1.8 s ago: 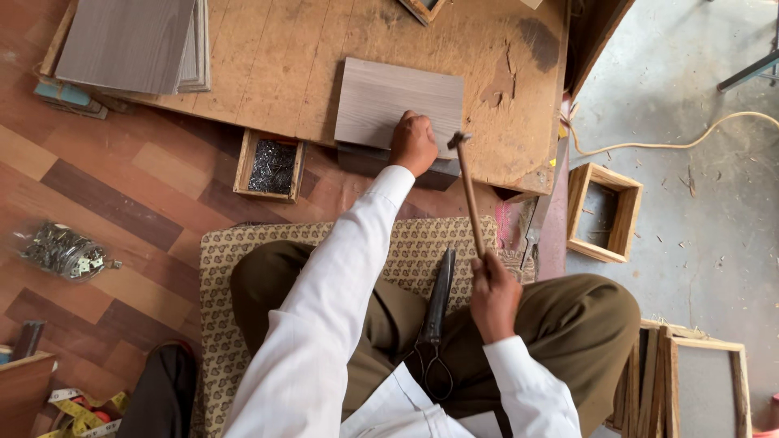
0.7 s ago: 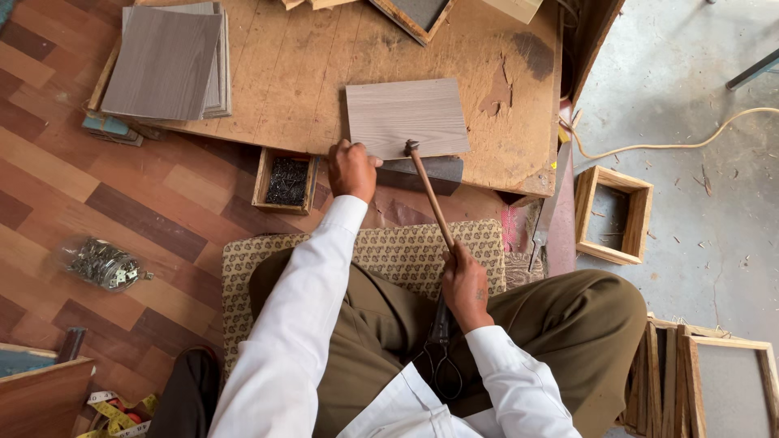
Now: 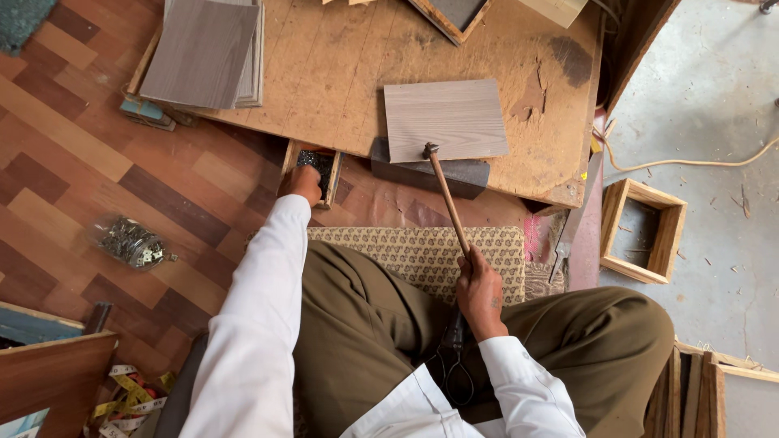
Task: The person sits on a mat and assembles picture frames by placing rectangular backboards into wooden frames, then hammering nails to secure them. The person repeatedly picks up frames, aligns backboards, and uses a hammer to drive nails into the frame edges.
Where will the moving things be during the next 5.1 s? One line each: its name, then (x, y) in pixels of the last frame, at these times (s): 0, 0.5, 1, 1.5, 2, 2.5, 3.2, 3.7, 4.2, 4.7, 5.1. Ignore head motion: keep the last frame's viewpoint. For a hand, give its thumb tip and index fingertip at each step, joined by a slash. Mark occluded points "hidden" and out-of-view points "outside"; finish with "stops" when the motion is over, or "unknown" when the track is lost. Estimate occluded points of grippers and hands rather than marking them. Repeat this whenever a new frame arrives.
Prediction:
wooden-handled hammer: (448, 202) (447, 199) (451, 201) (450, 200) (450, 200) (449, 201) (447, 199) (447, 197) (465, 180) (465, 187) (445, 197)
left hand: (312, 189)/(320, 185) (314, 178)/(311, 177) (318, 185)/(324, 175) (319, 165)/(321, 167) (343, 143)/(344, 139) (397, 153)/(403, 151) (408, 155)/(406, 154) (410, 152)/(409, 153) (398, 149)/(402, 149) (395, 149)/(397, 150) (396, 151)/(396, 151)
right hand: (463, 258)/(468, 245) (463, 257)/(468, 244) (464, 256)/(471, 243) (464, 256)/(473, 244) (463, 257)/(470, 246) (462, 257)/(468, 247) (462, 256)/(470, 245) (465, 255)/(472, 241) (481, 252)/(488, 236) (475, 248)/(482, 233) (469, 253)/(474, 245)

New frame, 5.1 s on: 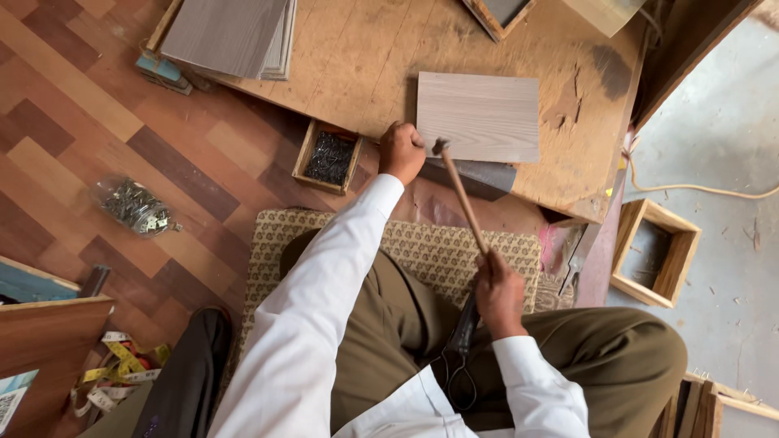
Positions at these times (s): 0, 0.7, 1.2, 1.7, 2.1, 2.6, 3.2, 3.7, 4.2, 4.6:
wooden-handled hammer: (461, 197) (568, 205) (563, 202) (558, 202) (553, 200) (552, 200) (550, 201) (551, 199) (548, 202) (497, 206)
picture frame with grey wood-grain backboard: (477, 117) (470, 118) (445, 107) (462, 110) stops
left hand: (417, 143)/(417, 144) (477, 148)/(477, 156) (415, 128)/(394, 104) (432, 161)/(440, 139) (325, 154)/(332, 142) (329, 162)/(336, 163) (395, 137)/(399, 134) (446, 151)/(450, 152) stops
right hand: (480, 256)/(486, 248) (536, 239)/(524, 238) (521, 236)/(513, 235) (522, 238)/(516, 241) (515, 237)/(513, 244) (517, 238)/(514, 244) (515, 238)/(513, 245) (512, 242)/(511, 247) (521, 247)/(510, 245) (495, 270)/(504, 258)

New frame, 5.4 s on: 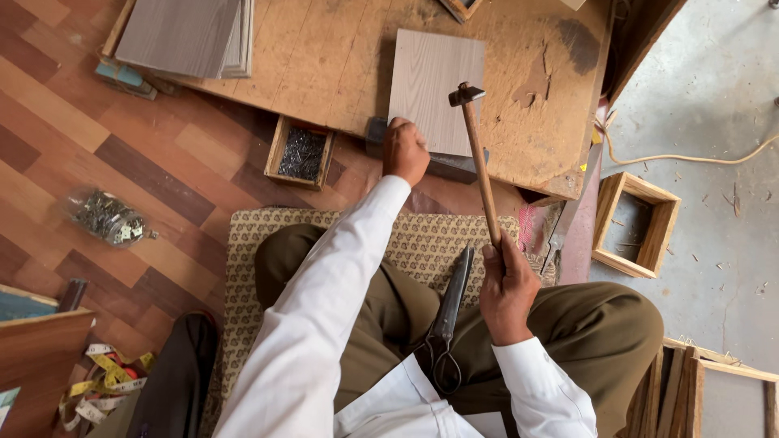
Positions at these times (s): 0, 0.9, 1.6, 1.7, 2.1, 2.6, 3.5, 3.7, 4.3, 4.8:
wooden-handled hammer: (481, 170) (473, 182) (488, 196) (492, 195) (497, 203) stops
picture frame with grey wood-grain backboard: (436, 92) (438, 94) (437, 95) (443, 94) (472, 93) (534, 188) (433, 119) stops
left hand: (415, 143)/(418, 147) (419, 144)/(423, 146) (397, 137)/(387, 131) (404, 137)/(398, 132) (419, 159)/(424, 136) (427, 200)/(445, 180) (174, 241)/(163, 224) (179, 239)/(170, 229) (313, 199)/(323, 191) (423, 180)/(427, 179)
right hand: (489, 249)/(501, 231) (490, 249)/(497, 237) (482, 241)/(468, 241) (482, 238)/(473, 237) (491, 233)/(540, 213) (585, 219)/(695, 228) (462, 198)/(462, 195) (462, 225)/(453, 221) (414, 235)/(421, 214) (459, 201)/(455, 202)

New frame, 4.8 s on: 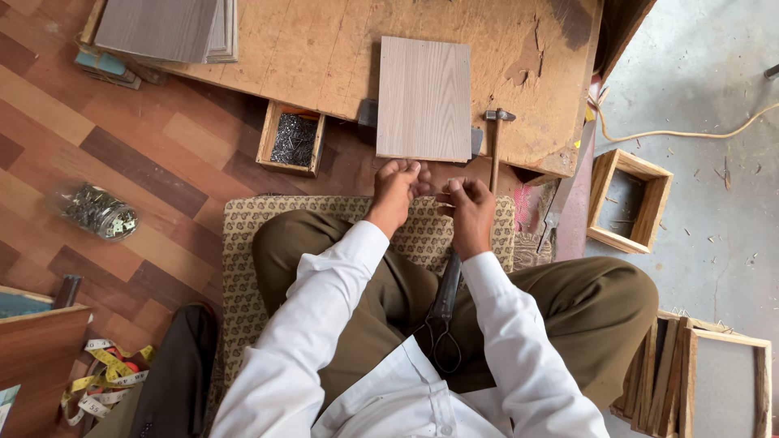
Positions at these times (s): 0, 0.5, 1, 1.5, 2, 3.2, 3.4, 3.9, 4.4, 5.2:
picture frame with grey wood-grain backboard: (425, 100) (425, 100) (430, 103) (432, 104) (429, 104) (429, 105) (429, 105) (428, 78) stops
small metal hanger hook: (446, 189) (433, 167) (433, 168) (436, 168) (432, 168) (431, 168) (430, 168) (428, 139) stops
left hand: (417, 164)/(421, 162) (424, 165)/(422, 159) (429, 168)/(430, 166) (429, 169)/(430, 168) (426, 169)/(429, 167) (427, 169)/(430, 169) (425, 168)/(429, 165) (420, 140)/(420, 149) (299, 139)/(300, 133) (294, 138)/(289, 139)
right hand: (455, 183)/(450, 184) (437, 170)/(433, 170) (444, 169)/(441, 169) (449, 169)/(441, 170) (445, 166)/(439, 168) (440, 168)/(434, 167) (438, 166)/(432, 166) (487, 215)/(506, 206) (477, 211)/(483, 209) (480, 206)/(482, 207)

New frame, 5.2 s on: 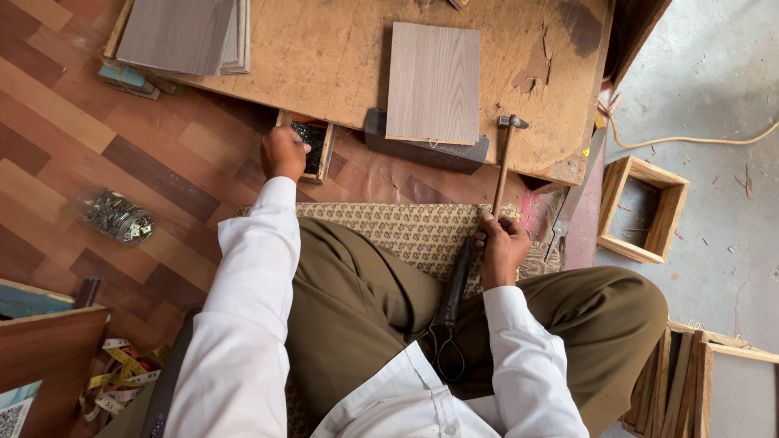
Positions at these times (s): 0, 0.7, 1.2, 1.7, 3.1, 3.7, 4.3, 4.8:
wooden-handled hammer: (502, 183) (501, 181) (500, 183) (505, 172) (491, 154) (487, 171) (504, 194) (501, 210)
picture frame with grey wood-grain backboard: (433, 84) (433, 84) (433, 84) (433, 84) (436, 83) (435, 83) (437, 84) (549, 111)
left hand: (304, 146)/(300, 146) (379, 127)/(386, 123) (426, 131)/(429, 132) (427, 134)/(432, 133) (419, 127)/(424, 122) (421, 130)/(424, 124) (432, 148)/(434, 138) (482, 65)/(479, 62)
right hand: (488, 213)/(490, 214) (486, 213)/(489, 214) (484, 216)/(486, 218) (492, 220)/(486, 224) (495, 226)/(500, 212) (491, 225)/(496, 217) (495, 216)/(482, 222) (546, 206)/(567, 195)

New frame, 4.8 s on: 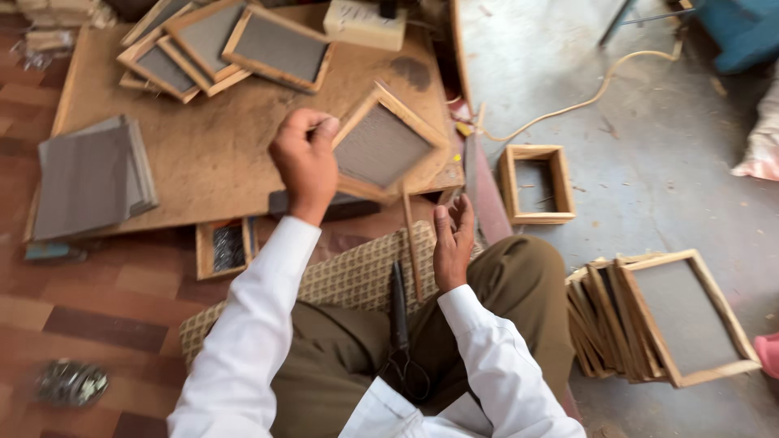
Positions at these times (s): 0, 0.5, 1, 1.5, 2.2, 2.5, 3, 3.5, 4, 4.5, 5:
picture frame with grey wood-grain backboard: (380, 144) (620, 205) (691, 312) (666, 299) (666, 299) (666, 299) (666, 299) (666, 299) (666, 299) (666, 299) hidden
empty wooden frame: (538, 183) (538, 183) (538, 183) (538, 182) (562, 124) (431, 82) (369, 181) (343, 197) (329, 180) (316, 173) (329, 168)
left hand: (331, 129)/(327, 128) (407, 173)/(412, 165) (331, 222)/(332, 215) (295, 239)/(294, 234) (312, 227)/(313, 226) (296, 216)/(299, 215) (293, 199)/(297, 188) (276, 207)/(276, 199) (240, 207)/(243, 211) (252, 215)/(250, 216) (159, 207)/(152, 225)
right hand: (444, 212)/(460, 196) (644, 272)/(639, 261) (648, 345)/(691, 353) (521, 222)/(532, 215) (568, 155)/(567, 161) (505, 120)/(485, 127) (444, 164)/(436, 175) (421, 177)/(407, 191) (411, 172)/(396, 185) (371, 202)/(363, 189) (416, 199)/(418, 192)

